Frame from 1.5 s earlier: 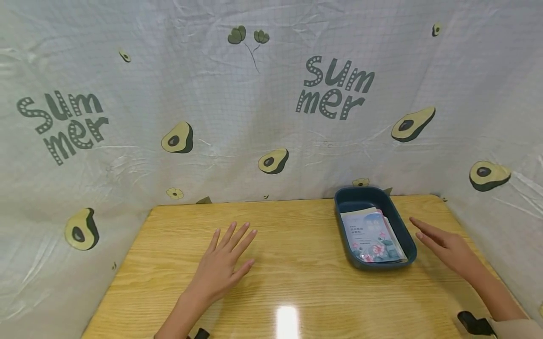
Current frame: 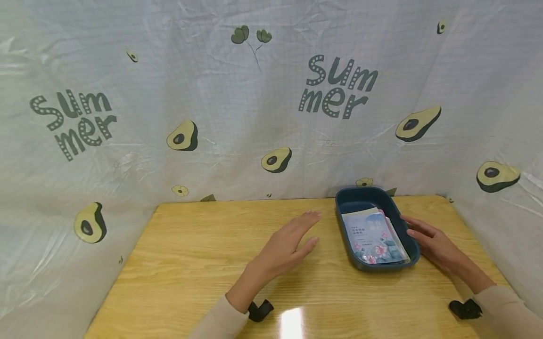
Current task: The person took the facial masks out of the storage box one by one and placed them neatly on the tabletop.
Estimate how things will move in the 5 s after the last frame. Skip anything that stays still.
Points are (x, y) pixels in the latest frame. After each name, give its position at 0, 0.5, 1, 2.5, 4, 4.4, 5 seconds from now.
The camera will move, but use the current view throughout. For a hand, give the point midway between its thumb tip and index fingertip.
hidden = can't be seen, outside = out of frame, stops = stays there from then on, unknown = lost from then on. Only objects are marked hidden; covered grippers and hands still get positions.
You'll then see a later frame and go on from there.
left hand: (316, 227) (343, 216) (360, 209) (368, 219) (354, 218) (356, 222) (360, 224)

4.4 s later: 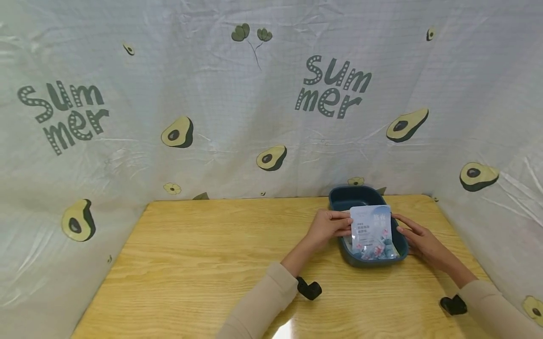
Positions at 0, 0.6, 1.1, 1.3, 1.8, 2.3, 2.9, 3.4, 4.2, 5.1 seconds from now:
blue floral facial mask packet: (372, 233) (374, 234) (356, 216) (343, 204) (302, 192) (269, 205) (234, 219) (219, 223) (215, 223) (214, 226)
left hand: (349, 218) (353, 220) (343, 203) (331, 192) (290, 182) (256, 193) (215, 206) (201, 211) (198, 211) (233, 202)

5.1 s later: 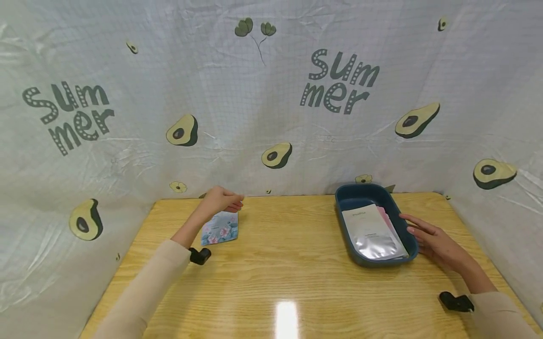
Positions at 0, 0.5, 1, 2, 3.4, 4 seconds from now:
cream and silver facial mask packet: (371, 232) (371, 232) (371, 232) (372, 232) (379, 226) (383, 226)
left hand: (239, 200) (311, 189) (362, 193) (363, 204) (356, 203) (362, 208)

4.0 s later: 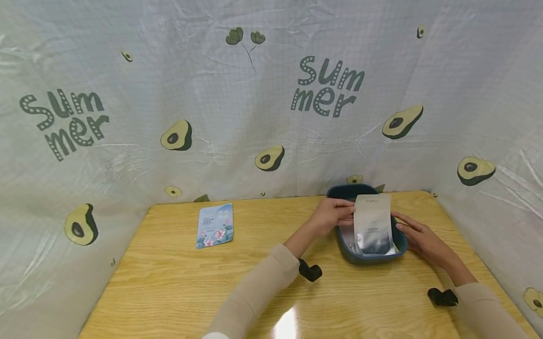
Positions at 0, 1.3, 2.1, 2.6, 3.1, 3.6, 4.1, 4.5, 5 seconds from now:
cream and silver facial mask packet: (372, 224) (367, 207) (305, 193) (278, 199) (268, 205) (261, 223) (257, 230) (253, 224) (255, 220)
left hand: (352, 208) (343, 195) (280, 182) (256, 187) (247, 193) (238, 213) (235, 219) (234, 212) (234, 210)

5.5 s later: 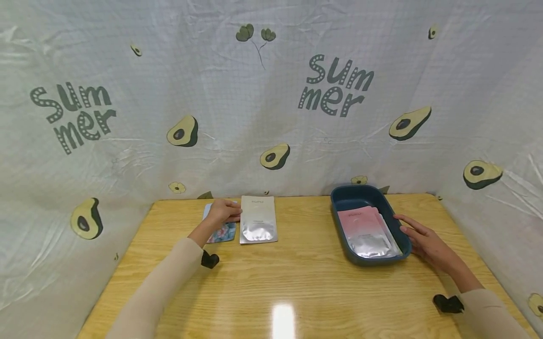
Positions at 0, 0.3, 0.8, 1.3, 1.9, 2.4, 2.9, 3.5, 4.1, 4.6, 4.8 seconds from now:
left hand: (238, 208) (237, 207) (241, 204) (281, 213) (335, 220) (357, 208) (362, 207) (351, 208) (359, 210) (360, 206) (360, 205)

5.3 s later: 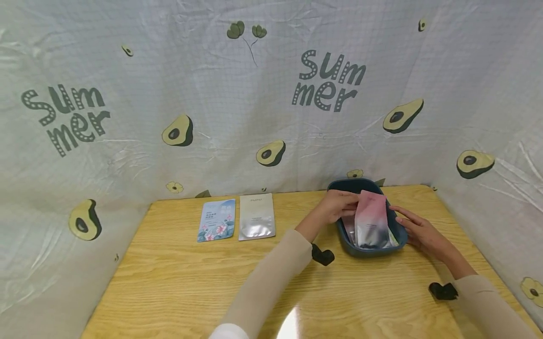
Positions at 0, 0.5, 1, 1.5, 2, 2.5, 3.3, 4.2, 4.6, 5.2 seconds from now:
pink and silver facial mask packet: (372, 219) (373, 220) (370, 219) (365, 209) (356, 198) (336, 193) (308, 193) (298, 202) (298, 205) (301, 211)
left hand: (359, 199) (362, 212) (347, 210) (347, 200) (334, 185) (313, 181) (286, 181) (279, 191) (278, 194) (282, 198)

